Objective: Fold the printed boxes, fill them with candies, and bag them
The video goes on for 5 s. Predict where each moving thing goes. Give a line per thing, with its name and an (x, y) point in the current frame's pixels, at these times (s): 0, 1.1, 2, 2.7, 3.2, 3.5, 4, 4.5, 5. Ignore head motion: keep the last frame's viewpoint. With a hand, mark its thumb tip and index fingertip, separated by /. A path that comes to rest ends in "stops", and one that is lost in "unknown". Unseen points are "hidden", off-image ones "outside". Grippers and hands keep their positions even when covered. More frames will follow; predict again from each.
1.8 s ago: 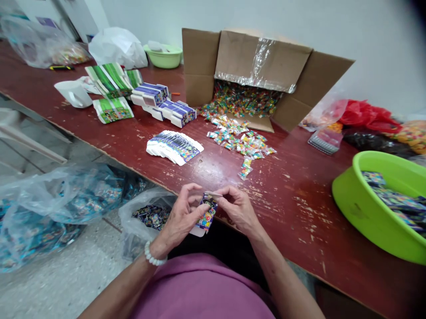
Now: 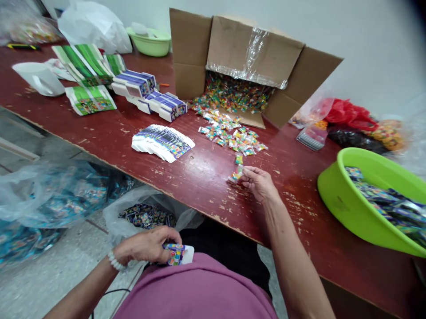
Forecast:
purple printed candy box: (176, 254) (197, 221) (196, 227) (196, 226) (195, 227) (192, 227) hidden hidden hidden
purple printed candy box: (179, 148) (179, 148) (179, 148) (179, 148) (179, 148) (179, 148) (179, 148) (181, 149) (182, 200)
left hand: (172, 258)/(178, 250) (199, 198)/(205, 201) (201, 205)/(208, 215) (198, 200)/(210, 218) (195, 197)/(212, 206) (194, 197)/(211, 214) (151, 199)/(152, 196) (144, 182)/(145, 177) (170, 188)/(187, 194)
right hand: (242, 168)/(244, 170) (207, 209)/(209, 201) (208, 214)/(210, 214) (207, 209)/(207, 210) (201, 212)/(201, 212) (201, 215)/(196, 217) (195, 167)/(196, 161) (185, 149)/(193, 145) (200, 178)/(202, 178)

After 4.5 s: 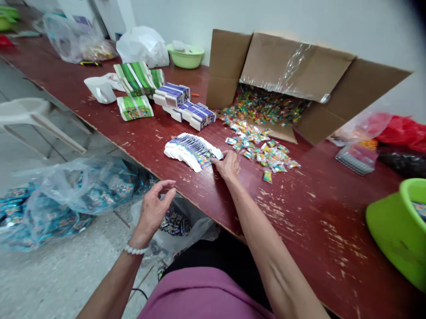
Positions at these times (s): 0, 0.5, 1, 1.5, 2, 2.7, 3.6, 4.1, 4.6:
purple printed candy box: (208, 159) (216, 219) (228, 238) (234, 227) (229, 241) (231, 242) (231, 245) (199, 271) (210, 242)
small green and yellow candy packet: (268, 175) (268, 175) (268, 175) (268, 175) (268, 175) (268, 175) (268, 175) (267, 180) (263, 194)
left hand: (175, 190)/(175, 185) (204, 202)/(216, 210) (237, 239)/(234, 243) (232, 227)/(216, 198) (226, 221)/(224, 218) (230, 213)/(235, 229) (230, 227)/(231, 222) (197, 271)/(201, 255) (210, 242)/(212, 233)
right hand: (212, 160)/(220, 156) (232, 196)/(232, 195) (239, 216)/(234, 206) (237, 214)/(241, 201) (235, 218)/(236, 208) (232, 220)/(231, 220) (248, 202)/(242, 201) (265, 183)/(263, 176) (271, 196)/(269, 196)

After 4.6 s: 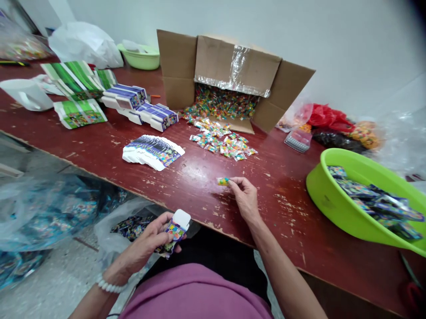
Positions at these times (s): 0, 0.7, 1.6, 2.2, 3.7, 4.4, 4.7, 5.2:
purple printed candy box: (172, 236) (187, 232) (185, 232) (186, 230) (187, 236) (186, 237) (188, 234) (194, 235)
small green and yellow candy packet: (224, 182) (201, 219) (202, 218) (199, 217) (202, 222) (206, 223) (202, 225) hidden
left hand: (175, 236)/(179, 228) (188, 242)/(195, 226) (193, 235)/(196, 225) (195, 226)/(195, 226) (189, 234)/(196, 230) (196, 237)/(202, 229) (190, 216)/(201, 227) (190, 217)/(201, 237)
right hand: (230, 181)/(229, 182) (207, 210)/(208, 210) (209, 211)/(210, 210) (206, 214)/(207, 212) (203, 227)/(206, 220) (208, 226)/(209, 221) (211, 226)/(205, 210) (200, 229)/(196, 228)

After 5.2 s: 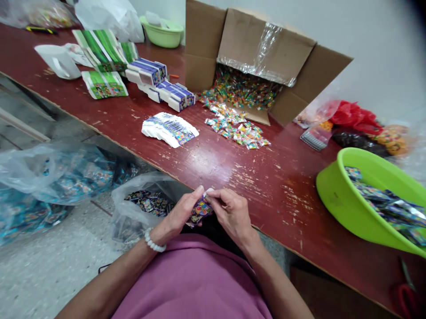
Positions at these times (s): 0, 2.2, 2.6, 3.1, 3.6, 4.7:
purple printed candy box: (200, 210) hidden (396, 188) stops
purple printed candy box: (185, 135) (185, 135) (185, 133) (194, 145) (208, 176) (203, 192)
bunch of colorful candy packets: (250, 137) (250, 137) (247, 135) (226, 146) (235, 152) (235, 152)
left hand: (203, 187)/(210, 207) (183, 139)/(175, 134) (181, 139)/(175, 132) (190, 146)/(185, 149) (209, 181)/(212, 180) unknown

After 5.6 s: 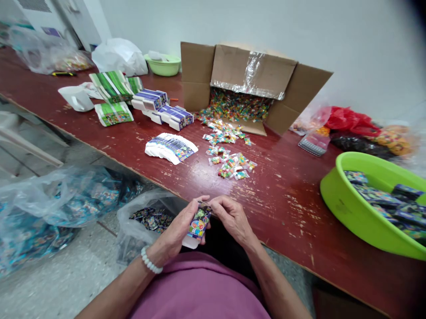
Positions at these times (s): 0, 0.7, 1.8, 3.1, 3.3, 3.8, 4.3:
purple printed candy box: (199, 223) (200, 223) hidden (199, 224) (197, 225) (196, 226) (161, 205)
right hand: (210, 205)/(209, 211) (210, 207)/(207, 211) (247, 176)/(250, 180) (209, 213)/(209, 209) (209, 216)/(206, 216) (205, 213)/(203, 218) (224, 185)/(222, 183)

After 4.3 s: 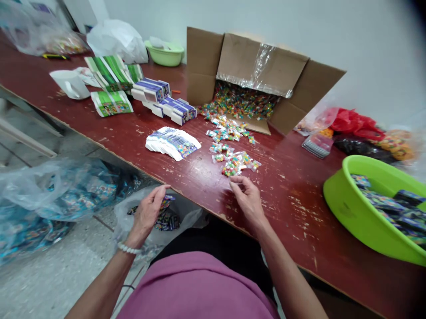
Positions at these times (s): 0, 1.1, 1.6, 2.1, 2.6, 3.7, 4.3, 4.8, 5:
purple printed candy box: (187, 148) (204, 197) (200, 234) (205, 214) (206, 227) (205, 225) (196, 237) (183, 239) (194, 223)
small clear candy packet: hidden hidden hidden hidden hidden (235, 171) (231, 168) (240, 179) (231, 196)
left hand: (167, 189)/(170, 188) (201, 200)/(195, 194) (222, 242)/(218, 244) (210, 220)/(206, 208) (206, 213)/(205, 208) (205, 199)/(216, 210) (201, 230)/(197, 227) (178, 246)/(183, 240) (194, 229)/(199, 218)
right hand: (229, 184)/(227, 182) (218, 191)/(221, 183) (211, 217)/(210, 198) (210, 206)/(214, 197) (213, 205)/(216, 207) (214, 210)/(212, 215) (236, 168)/(239, 175) (245, 182)/(245, 185) (240, 195)/(239, 195)

